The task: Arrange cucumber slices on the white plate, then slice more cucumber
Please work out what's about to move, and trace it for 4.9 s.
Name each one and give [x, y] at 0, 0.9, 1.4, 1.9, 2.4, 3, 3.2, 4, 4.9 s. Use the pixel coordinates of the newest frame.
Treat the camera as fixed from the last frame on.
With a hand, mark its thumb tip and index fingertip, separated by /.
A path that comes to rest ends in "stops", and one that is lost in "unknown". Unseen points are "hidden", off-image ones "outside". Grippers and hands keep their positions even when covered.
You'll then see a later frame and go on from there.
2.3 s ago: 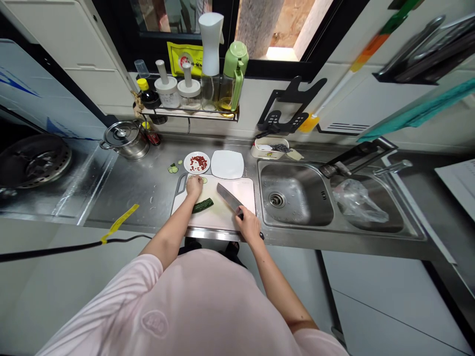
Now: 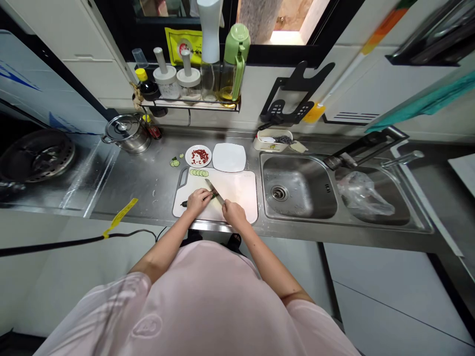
kitchen knife: [218, 196] [222, 203] [215, 192] [210, 188] [218, 199] [210, 188] [210, 188] [215, 196] [218, 201]
right hand: [225, 205]/[225, 207] [230, 212]/[229, 214] [222, 202]/[222, 203] [217, 197]/[217, 197] [226, 208]/[226, 209] [217, 196]/[215, 197] [217, 197]/[216, 198] [223, 205]/[222, 206] [226, 210]/[225, 211]

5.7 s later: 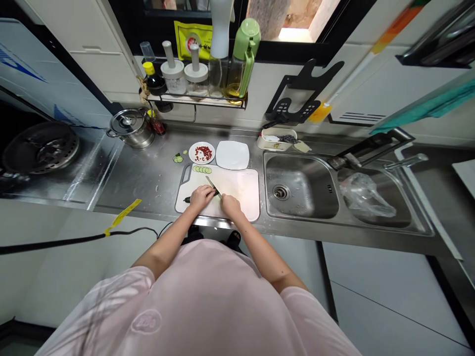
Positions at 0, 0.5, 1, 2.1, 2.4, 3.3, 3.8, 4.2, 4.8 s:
kitchen knife: [216, 191] [223, 200] [214, 186] [218, 192] [222, 198] [228, 207] [229, 202] [230, 195] [233, 199]
left hand: [214, 193]/[216, 192] [214, 193]/[216, 192] [214, 193]/[216, 192] [214, 192]/[216, 192] [214, 192]/[216, 192] [214, 192]/[216, 192] [214, 193]/[216, 191] [213, 191]/[213, 188] [224, 189]/[224, 184]
right hand: [224, 200]/[222, 200] [231, 209]/[229, 209] [223, 197]/[220, 197] [225, 201]/[223, 201] [229, 207]/[228, 207] [235, 218]/[235, 218] [237, 215]/[237, 215] [236, 208]/[236, 203] [237, 209]/[239, 200]

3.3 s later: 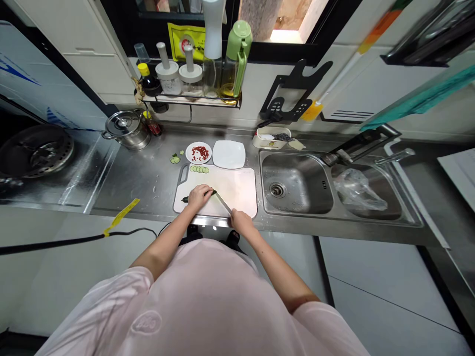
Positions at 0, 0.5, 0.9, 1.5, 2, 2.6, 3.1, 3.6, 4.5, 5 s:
kitchen knife: [226, 206] [227, 201] [227, 193] [231, 197] [233, 196] [235, 196] [235, 194] [234, 195] [231, 191] [223, 191]
thin cucumber slice: hidden [220, 192] [222, 185] [221, 184] [216, 183] [209, 170] stops
left hand: [212, 191]/[213, 191] [212, 192]/[213, 190] [210, 190]/[211, 188] [221, 188]/[221, 183] [214, 183]/[214, 182] [205, 171]/[206, 168] [210, 172]/[208, 170] [209, 172]/[208, 170] [207, 187]/[207, 186] [210, 189]/[211, 188]
right hand: [233, 216]/[233, 216] [235, 213]/[235, 213] [234, 207]/[234, 202] [235, 208]/[236, 198] [241, 209]/[242, 201] [242, 209]/[243, 200] [242, 207]/[243, 200] [242, 208]/[243, 200] [237, 202]/[237, 201] [229, 201]/[230, 203]

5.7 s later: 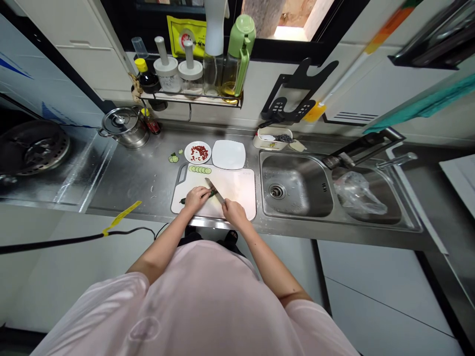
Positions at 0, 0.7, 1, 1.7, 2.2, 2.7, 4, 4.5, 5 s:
right hand: [224, 205]/[225, 206] [230, 214]/[230, 214] [230, 213]/[229, 213] [223, 202]/[222, 202] [220, 199]/[220, 200] [226, 209]/[225, 209] [220, 201]/[219, 202] stops

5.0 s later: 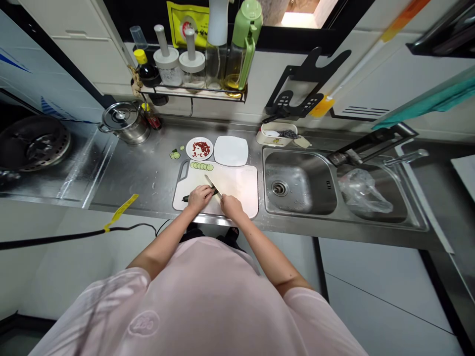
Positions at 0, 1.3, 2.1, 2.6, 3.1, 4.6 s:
kitchen knife: [215, 189] [220, 197] [219, 197] [217, 193] [212, 185] [217, 193]

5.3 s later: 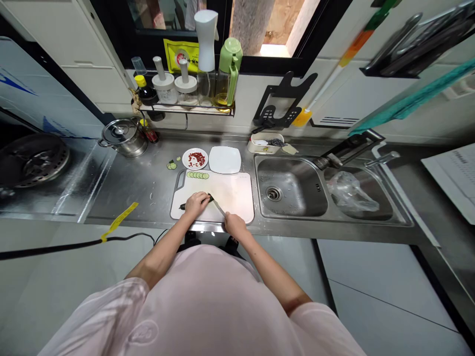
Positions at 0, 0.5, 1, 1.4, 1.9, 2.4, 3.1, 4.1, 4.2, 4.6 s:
kitchen knife: [220, 208] [220, 205] [222, 201] [226, 203] [227, 206] [231, 202] [231, 202] [229, 202] stops
thin cucumber slice: hidden [215, 199] [220, 194] [219, 193] [220, 194] [209, 179] stops
left hand: [209, 199]/[211, 198] [208, 198]/[210, 197] [205, 192]/[205, 190] [219, 195]/[218, 189] [219, 194]/[219, 193] [205, 180]/[206, 179] [205, 176]/[207, 174] [202, 183]/[203, 180] [201, 186]/[202, 183] [200, 192]/[200, 190]
right hand: [228, 219]/[226, 219] [228, 216]/[228, 218] [231, 213]/[232, 208] [231, 214]/[233, 204] [232, 216]/[233, 208] [238, 215]/[239, 209] [238, 215]/[239, 209] [237, 215]/[237, 211] [236, 215]/[236, 210] [233, 214]/[233, 211]

